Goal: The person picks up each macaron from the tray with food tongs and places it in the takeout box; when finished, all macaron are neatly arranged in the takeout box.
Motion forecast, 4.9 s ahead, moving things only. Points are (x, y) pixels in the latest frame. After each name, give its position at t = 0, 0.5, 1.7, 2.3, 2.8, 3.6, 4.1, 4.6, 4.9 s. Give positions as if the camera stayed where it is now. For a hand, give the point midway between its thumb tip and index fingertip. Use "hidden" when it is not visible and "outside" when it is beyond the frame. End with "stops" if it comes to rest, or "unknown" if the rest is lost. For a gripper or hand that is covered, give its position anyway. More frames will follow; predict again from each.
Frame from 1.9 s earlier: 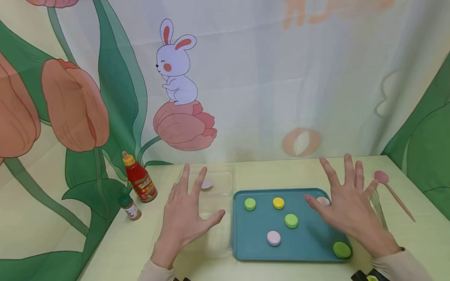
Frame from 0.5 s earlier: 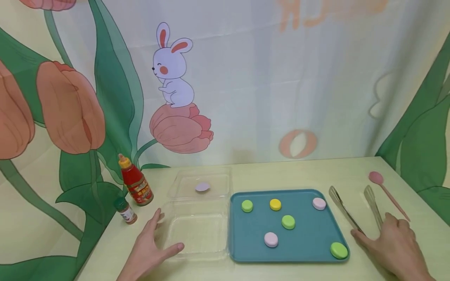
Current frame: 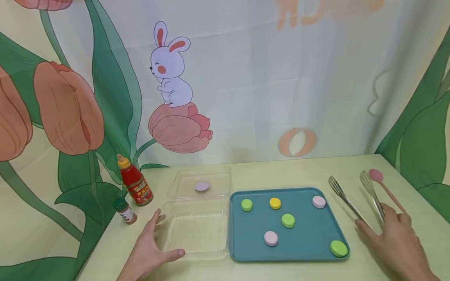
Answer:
metal food tongs: (367, 213) (352, 205) (339, 216) (340, 217) (337, 213) (297, 185) (242, 192) (212, 202) (199, 211)
pink macaron: (319, 201) (319, 201) (319, 201) (316, 202) (317, 197) (279, 172) (225, 180) (194, 194) (179, 207)
right hand: (358, 206) (349, 208) (339, 222) (341, 227) (340, 224) (308, 199) (261, 201) (233, 208) (218, 214)

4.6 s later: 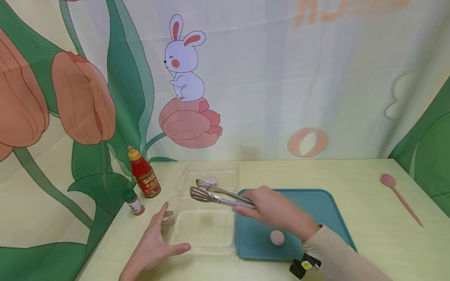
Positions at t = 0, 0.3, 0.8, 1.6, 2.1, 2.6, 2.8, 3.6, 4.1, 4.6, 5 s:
metal food tongs: (227, 197) (211, 207) (208, 214) (208, 213) (219, 182) (257, 156) (275, 153) (324, 192) (328, 218) (330, 227) (330, 229)
pink macaron: (202, 190) (187, 202) (186, 213) (187, 220) stops
right hand: (241, 206) (226, 211) (220, 217) (219, 216) (232, 193) (264, 173) (282, 173) (326, 200) (336, 228) (335, 235) (336, 237)

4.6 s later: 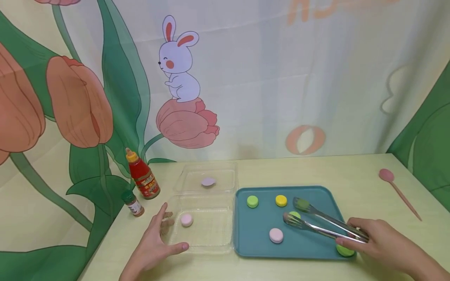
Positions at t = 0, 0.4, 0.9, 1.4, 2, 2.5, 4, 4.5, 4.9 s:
metal food tongs: (328, 223) (328, 226) (328, 226) (329, 222) (294, 202) (252, 205) (227, 214) (226, 213) (227, 205)
green macaron: (294, 219) (294, 219) (295, 216) (296, 210) (260, 192) (222, 200) (203, 217) stops
right hand: (333, 231) (334, 234) (333, 234) (334, 230) (303, 211) (265, 209) (236, 215) (236, 215) (238, 208)

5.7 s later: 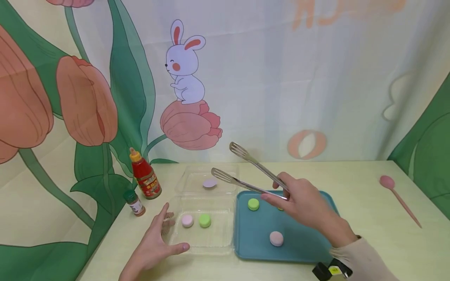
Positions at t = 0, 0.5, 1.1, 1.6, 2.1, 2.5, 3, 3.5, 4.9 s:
metal food tongs: (257, 176) (287, 178) (307, 209) (308, 233) (308, 241) (308, 244) (309, 244) (309, 241) (254, 214)
pink macaron: (276, 239) (276, 239) (276, 239) (276, 239) (276, 239) (276, 239) (276, 237) (275, 231) (225, 210)
right hand: (265, 190) (290, 188) (312, 218) (313, 239) (315, 246) (317, 248) (317, 250) (318, 248) (266, 216)

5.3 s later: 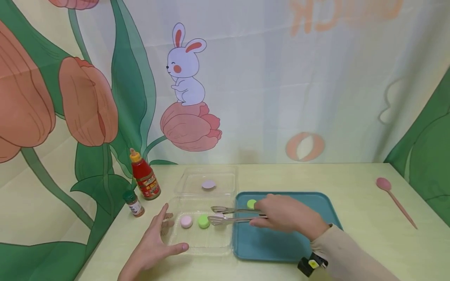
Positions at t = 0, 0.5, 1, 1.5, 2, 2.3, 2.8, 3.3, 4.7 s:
metal food tongs: (243, 215) (239, 216) (239, 216) (237, 213) (254, 195) (268, 193) (278, 196) (277, 208) (277, 206)
right hand: (254, 218) (247, 217) (247, 217) (248, 218) (264, 205) (278, 205) (282, 201) (280, 211) (279, 209)

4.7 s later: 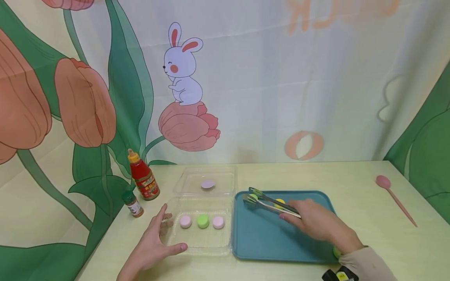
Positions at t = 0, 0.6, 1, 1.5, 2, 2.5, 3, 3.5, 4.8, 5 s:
metal food tongs: (276, 205) (269, 196) (244, 198) (213, 209) (201, 226) (200, 235) (200, 236) (201, 233) (252, 178) (265, 176)
green macaron: (252, 199) (244, 186) (218, 190) (186, 203) (179, 226) (179, 236) (180, 239) stops
right hand: (278, 208) (277, 202) (256, 206) (228, 213) (216, 227) (213, 235) (213, 236) (215, 235) (259, 192) (271, 191)

